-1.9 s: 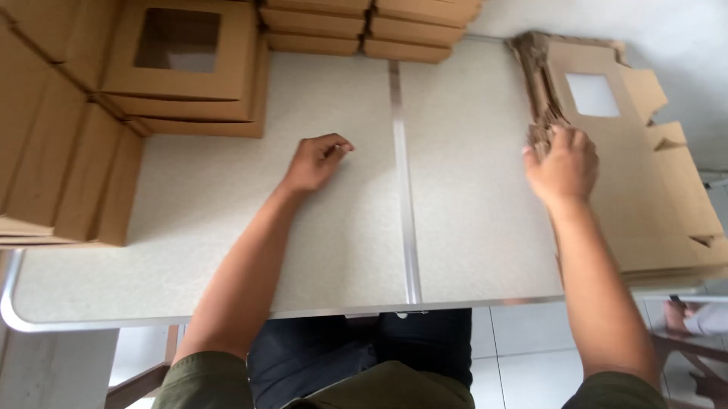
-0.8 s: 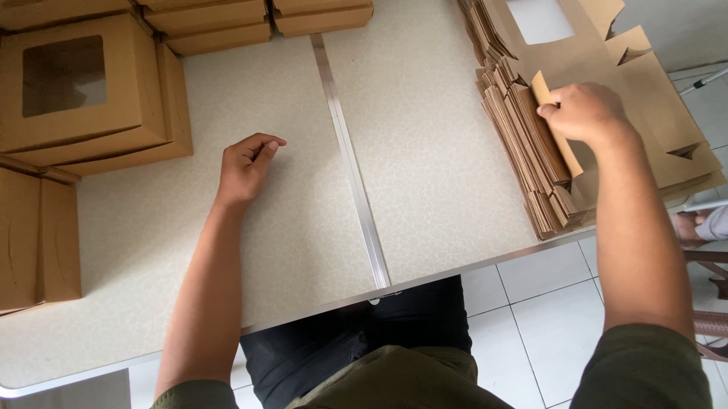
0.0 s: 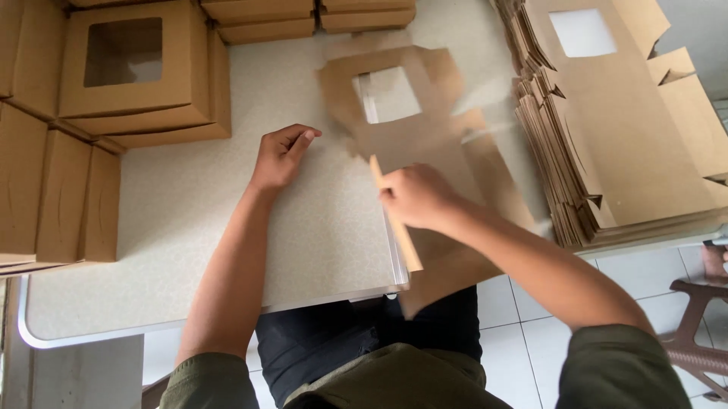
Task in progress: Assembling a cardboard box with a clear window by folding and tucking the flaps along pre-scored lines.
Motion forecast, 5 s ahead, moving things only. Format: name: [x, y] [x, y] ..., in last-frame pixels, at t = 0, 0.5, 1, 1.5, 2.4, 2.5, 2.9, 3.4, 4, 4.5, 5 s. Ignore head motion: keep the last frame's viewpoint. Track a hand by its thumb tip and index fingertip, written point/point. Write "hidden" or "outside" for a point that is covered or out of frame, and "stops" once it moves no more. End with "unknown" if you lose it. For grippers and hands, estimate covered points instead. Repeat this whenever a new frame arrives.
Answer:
brown cardboard box blank with clear window: [421, 159] [356, 157] [337, 157] [336, 156] [327, 160] [326, 162] [323, 163] [322, 158] [324, 155] [320, 158] [339, 158]
left hand: [307, 133]/[320, 135] [288, 141]/[290, 117] [266, 139]/[273, 120] [275, 131]/[271, 114] [324, 293]/[329, 258] [325, 302]/[323, 261] [317, 253]/[310, 248] [334, 261]/[321, 230] [300, 270]/[286, 226] [299, 272]/[290, 238] [368, 262]/[370, 262]
right hand: [385, 189]/[397, 202] [300, 197]/[318, 202] [411, 153]/[433, 165] [410, 153]/[421, 147] [390, 295]/[387, 256] [388, 284]/[389, 255] [376, 242]/[385, 231] [358, 253]/[368, 217] [409, 246]/[419, 199] [413, 245]/[422, 207] [409, 277]/[413, 263]

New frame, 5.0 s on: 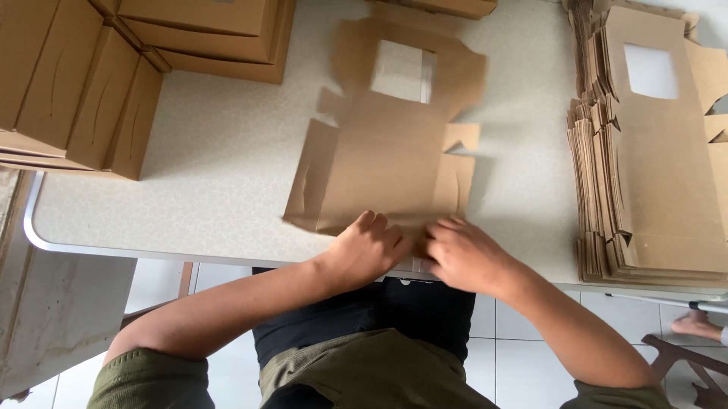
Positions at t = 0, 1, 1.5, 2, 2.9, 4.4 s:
brown cardboard box blank with clear window: [391, 136] [424, 110] [433, 107] [430, 104] stops
left hand: [391, 246]/[394, 247] [316, 123]/[317, 124] [326, 154]/[324, 147] [323, 150]/[320, 135] [380, 189]/[391, 154] [329, 170]/[327, 132]
right hand: [426, 270]/[433, 259] [372, 168]/[371, 172] [379, 157]/[383, 154] [404, 148]/[406, 145] [396, 153]/[398, 144] [406, 170]/[423, 155]

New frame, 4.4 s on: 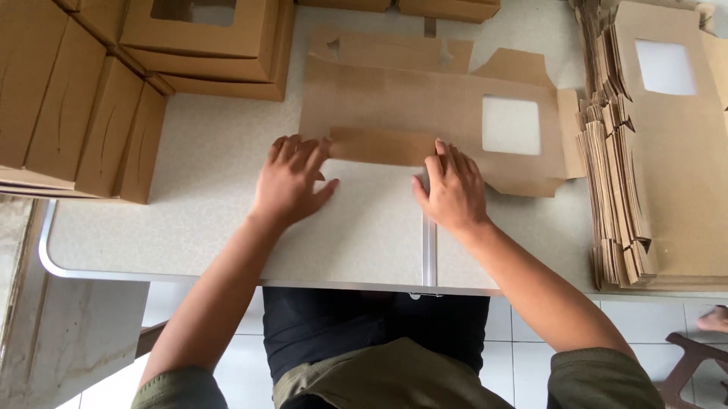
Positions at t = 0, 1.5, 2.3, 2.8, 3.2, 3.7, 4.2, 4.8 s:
brown cardboard box blank with clear window: [432, 110] [440, 102] [435, 99] [420, 109] [419, 105] [419, 100] stops
left hand: [335, 183]/[331, 146] [431, 205]/[444, 159] [438, 210]/[443, 153] [438, 221]/[431, 159] [436, 218]/[425, 159] [444, 212]/[443, 153] [462, 202]/[463, 143] [483, 203]/[476, 151]
right hand: [413, 180]/[430, 165] [438, 166]/[452, 134] [458, 166]/[482, 133] [468, 197]/[474, 151] [474, 171]/[481, 165] [460, 146]/[489, 131] [466, 127]/[500, 95] [461, 129]/[488, 99]

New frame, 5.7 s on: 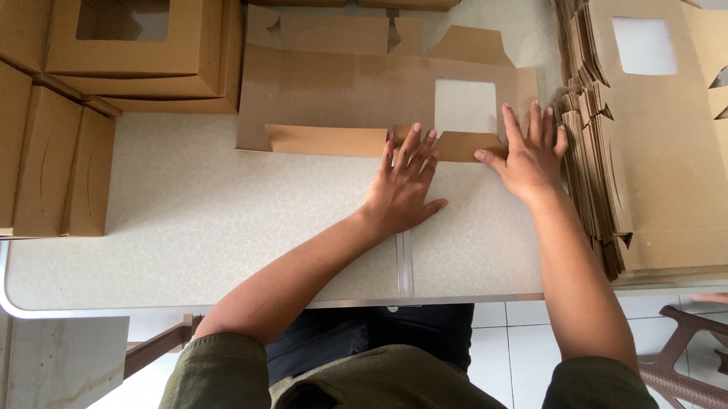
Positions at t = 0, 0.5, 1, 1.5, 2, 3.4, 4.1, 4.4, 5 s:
brown cardboard box blank with clear window: [387, 98] [386, 104] [415, 114] [389, 138] [378, 160] [353, 110] stops
left hand: [444, 203]/[436, 158] [436, 202]/[434, 163] [420, 213]/[431, 192] [377, 231]/[391, 224] [362, 238]/[361, 236] [333, 248]/[329, 242] [317, 236]/[310, 227] [306, 233]/[306, 228] [306, 240]/[307, 227]
right hand: [475, 151]/[508, 106] [529, 126]/[555, 92] [578, 152]/[550, 119] [539, 186]/[518, 171] [458, 314]/[461, 249] [346, 254]/[357, 236] [346, 251]/[356, 231] [371, 253]/[372, 222] [392, 256]/[389, 222]

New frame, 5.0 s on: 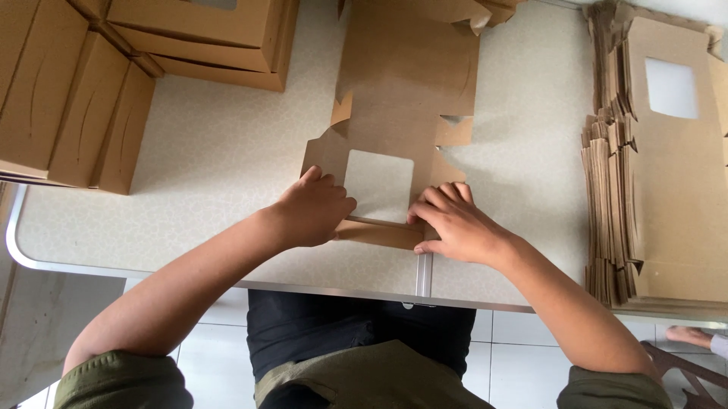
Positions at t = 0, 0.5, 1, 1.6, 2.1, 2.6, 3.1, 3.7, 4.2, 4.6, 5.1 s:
brown cardboard box blank with clear window: [396, 107] [403, 112] [470, 128] [470, 101] [468, 135] [468, 120] [470, 115] [469, 116] [460, 117] [445, 114] [442, 111]
left hand: [333, 227]/[335, 215] [347, 242]/[362, 231] [350, 183]/[355, 182] [359, 180]/[361, 162] [351, 158]/[351, 145] [344, 147]/[352, 132] [350, 144]/[362, 123] [384, 194]/[372, 143] [377, 193]/[349, 136] [369, 184]/[328, 143] [362, 181]/[333, 147]
right hand: [415, 254]/[417, 221] [455, 217]/[437, 218] [408, 228]/[409, 227] [405, 157]/[403, 142] [393, 164]/[399, 128] [417, 151]/[400, 117] [355, 193]/[376, 141] [365, 216]/[400, 149] [428, 175]/[453, 134] [434, 156]/[443, 161] [426, 157]/[424, 155]

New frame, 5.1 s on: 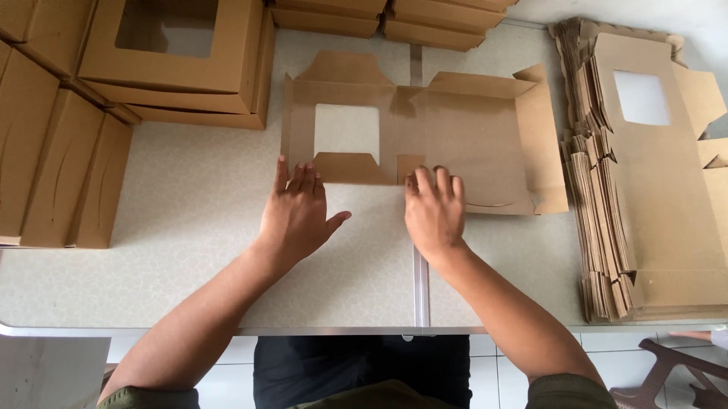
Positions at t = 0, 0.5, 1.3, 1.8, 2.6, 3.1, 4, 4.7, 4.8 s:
brown cardboard box blank with clear window: [423, 139] [424, 139] [411, 148] [409, 140] [407, 140] [417, 131] [402, 128] stops
left hand: [350, 213]/[318, 181] [376, 225]/[359, 176] [388, 208]/[395, 174] [382, 185]/[386, 175] [384, 206]/[390, 198] [400, 213]/[405, 200] [399, 215]/[415, 190] [399, 219]/[411, 181] [399, 218]/[410, 181]
right hand: [412, 185]/[410, 183] [400, 198]/[402, 187] [430, 234]/[436, 208] [446, 185]/[446, 175] [440, 185]/[474, 183] [456, 189]/[489, 182] [458, 173]/[471, 161] [425, 204]/[420, 173] [430, 202]/[430, 175]

